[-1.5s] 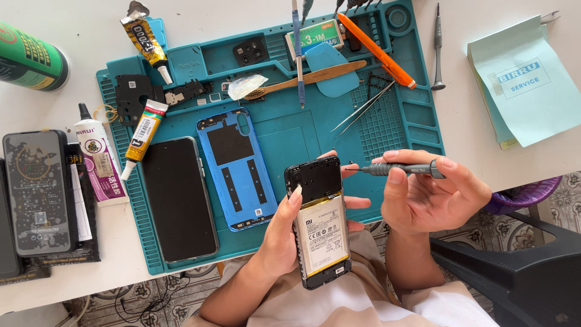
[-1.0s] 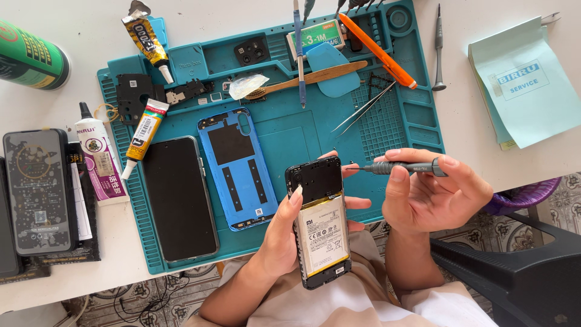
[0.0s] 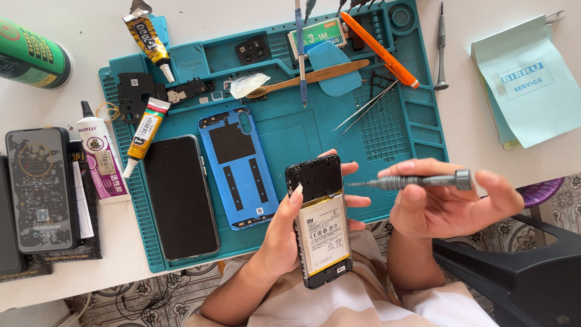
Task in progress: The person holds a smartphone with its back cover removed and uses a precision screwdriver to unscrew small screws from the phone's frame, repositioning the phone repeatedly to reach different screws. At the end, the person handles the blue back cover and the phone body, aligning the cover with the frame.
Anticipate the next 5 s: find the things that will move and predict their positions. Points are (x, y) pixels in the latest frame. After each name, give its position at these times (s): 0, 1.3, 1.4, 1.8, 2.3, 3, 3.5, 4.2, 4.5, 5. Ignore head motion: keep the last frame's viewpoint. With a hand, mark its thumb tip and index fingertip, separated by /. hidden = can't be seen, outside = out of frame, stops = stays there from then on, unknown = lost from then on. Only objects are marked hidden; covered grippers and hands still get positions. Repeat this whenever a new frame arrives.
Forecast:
opened smartphone with exposed battery: (320, 220) (326, 225) (325, 226) (327, 224) (327, 222) (326, 223) (323, 218) (310, 208) stops
gray precision screwdriver with ribbed grip: (410, 182) (406, 169) (397, 171) (387, 168) (389, 171) (385, 171) (388, 179) (356, 192) (353, 181) (353, 188)
left hand: (296, 189)/(331, 151) (306, 197)/(346, 160) (305, 196)/(345, 161) (307, 194)/(346, 160) (307, 191)/(347, 157) (307, 192)/(345, 160) (301, 189)/(333, 150) (296, 201)/(293, 141) (293, 193)/(294, 139) (293, 194)/(295, 139)
right hand: (414, 185)/(476, 177) (412, 164)/(440, 141) (408, 159)/(429, 142) (400, 167)/(421, 145) (405, 165)/(429, 148) (401, 162)/(428, 151) (392, 181)/(442, 172) (346, 217)/(408, 195) (359, 222)/(408, 176) (347, 208)/(403, 187)

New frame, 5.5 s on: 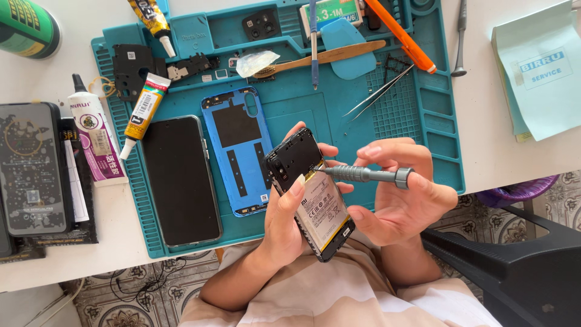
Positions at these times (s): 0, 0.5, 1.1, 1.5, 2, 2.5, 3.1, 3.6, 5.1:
opened smartphone with exposed battery: (310, 194) (310, 194) (311, 193) (307, 193) (309, 191) (307, 190) (304, 188) (297, 185) (278, 165)
gray precision screwdriver with ribbed grip: (362, 174) (358, 177) (358, 174) (363, 170) (380, 133) (410, 118) (434, 98) (414, 100) (384, 153)
left hand: (298, 180)/(299, 125) (298, 179)/(301, 125) (299, 178)/(303, 124) (292, 173)/(298, 125) (293, 176)/(305, 123) (291, 174)/(309, 122) (286, 167)/(306, 120) (261, 157)/(306, 128) (289, 173)/(277, 118)
right hand: (349, 208)/(418, 176) (348, 206)/(416, 176) (345, 207)/(405, 177) (364, 177)/(421, 160) (414, 121)/(421, 125) (414, 111)/(413, 112) (414, 108)/(463, 69) (398, 114)/(446, 71) (376, 159)/(438, 139)

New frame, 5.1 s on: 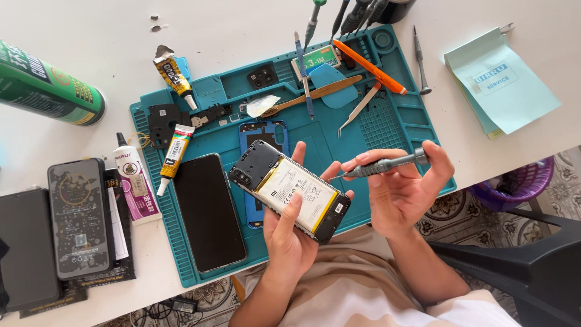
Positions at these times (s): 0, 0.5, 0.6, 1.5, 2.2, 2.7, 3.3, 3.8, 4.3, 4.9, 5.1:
opened smartphone with exposed battery: (289, 191) (262, 174) (264, 174) (268, 176) (268, 175) (272, 176) (298, 176) (306, 178) stops
gray precision screwdriver with ribbed grip: (379, 166) (375, 165) (373, 167) (396, 173) (385, 187) (381, 191) (385, 185) (382, 192) stops
left hand: (299, 196)/(282, 151) (300, 200)/(254, 152) (303, 200)/(255, 151) (305, 204)/(272, 169) (306, 197)/(269, 163) (308, 198)/(273, 163) (335, 206)/(317, 179) (316, 202)/(324, 200) (325, 208)/(327, 208) (321, 204)/(327, 204) (321, 205)/(328, 204)
right hand: (374, 173)/(423, 147) (367, 173)/(414, 149) (365, 176)/(411, 152) (384, 177)/(446, 160) (380, 197)/(435, 173) (373, 197)/(425, 180) (376, 194)/(436, 169) (372, 201)/(425, 174) stops

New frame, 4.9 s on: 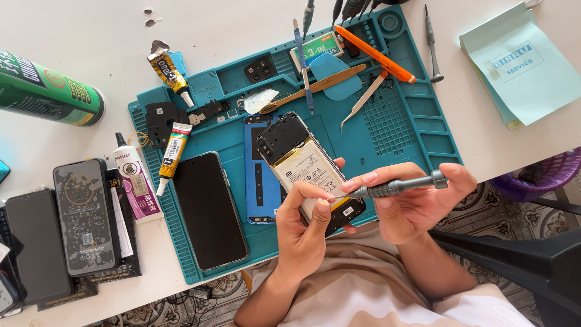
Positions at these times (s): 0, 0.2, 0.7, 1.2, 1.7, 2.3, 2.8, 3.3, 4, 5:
opened smartphone with exposed battery: (309, 174) (309, 174) (308, 173) (306, 174) (274, 174) (258, 187) (258, 188) (256, 191) (254, 179) (239, 218)
gray precision screwdriver with ribbed grip: (390, 189) (390, 189) (393, 187) (389, 189) (396, 181) (387, 184) (387, 182) (383, 193) (356, 192) (348, 212)
left hand: (325, 200)/(332, 199) (325, 201)/(333, 199) (323, 201)/(332, 198) (322, 199)/(328, 197) (308, 191)/(235, 175) (316, 196)/(237, 182) (317, 199)/(241, 184) (319, 199)/(240, 186) (299, 200)/(252, 171) (267, 227)/(246, 180)
right hand: (383, 199)/(439, 168) (383, 197)/(440, 166) (385, 197)/(441, 165) (381, 197)/(439, 168) (384, 187)/(451, 176) (372, 186)/(440, 178) (373, 185)/(441, 174) (353, 193)/(389, 179) (335, 203)/(385, 197) (342, 216)/(387, 225)

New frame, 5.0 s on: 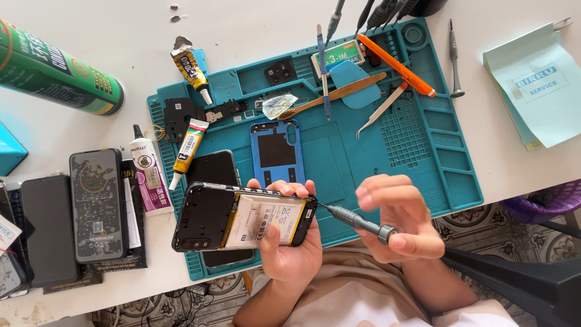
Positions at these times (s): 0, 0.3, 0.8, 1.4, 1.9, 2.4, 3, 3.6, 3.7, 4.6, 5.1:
opened smartphone with exposed battery: (246, 217) (243, 218) (242, 216) (245, 205) (258, 192) (264, 192) (268, 190) (265, 197) (264, 197) (270, 201) (287, 197)
gray precision screwdriver with ribbed grip: (357, 221) (355, 222) (356, 224) (355, 212) (360, 197) (438, 142) (420, 134) (366, 206) (364, 207) (414, 184) (408, 185)
left hand: (274, 229)/(255, 180) (273, 227)/(252, 181) (273, 228)/(252, 180) (282, 224)/(252, 170) (295, 216)/(263, 162) (297, 210)/(271, 160) (288, 212)/(275, 159) (270, 211)/(264, 163) (271, 209)/(265, 164) (309, 228)/(312, 176) (325, 231)/(337, 189)
right hand: (350, 224)/(397, 238) (348, 227)/(398, 244) (343, 224)/(382, 236) (345, 214)/(392, 223) (343, 206)/(386, 185) (428, 145)/(482, 133) (408, 140)/(439, 121) (372, 211)/(399, 179) (367, 214)/(396, 180) (425, 186)/(468, 175) (416, 189)/(465, 180)

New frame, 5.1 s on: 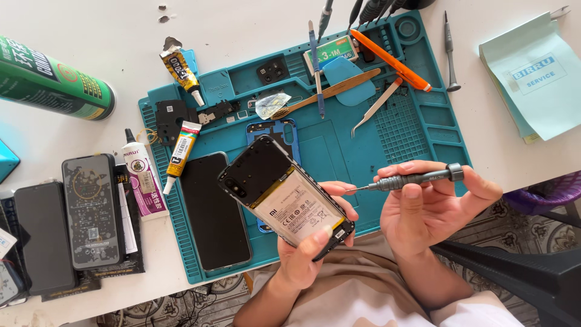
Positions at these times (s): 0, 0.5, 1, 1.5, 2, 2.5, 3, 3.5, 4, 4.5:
opened smartphone with exposed battery: (284, 197) (283, 196) (283, 195) (284, 195) (286, 193) (265, 196) (248, 213) (245, 217) (245, 216) (238, 221)
gray precision screwdriver with ribbed grip: (406, 182) (406, 180) (406, 182) (405, 182) (403, 179) (397, 193) (369, 230) (366, 227) (359, 231) (345, 234)
left hand: (323, 231)/(335, 187) (321, 228)/(323, 180) (321, 228)/(322, 177) (323, 225)/(324, 175) (325, 219)/(328, 175) (295, 215)/(299, 168) (241, 272)/(267, 166) (242, 266)/(261, 167) (246, 263)/(260, 169) (245, 261)/(258, 175)
right hand: (414, 185)/(463, 175) (408, 184)/(460, 176) (406, 187)/(460, 183) (405, 187)/(461, 185) (405, 182)/(464, 183) (401, 196)/(455, 186) (364, 233)/(418, 221) (361, 231)/(412, 214) (355, 239)/(398, 226) (341, 253)/(379, 237)

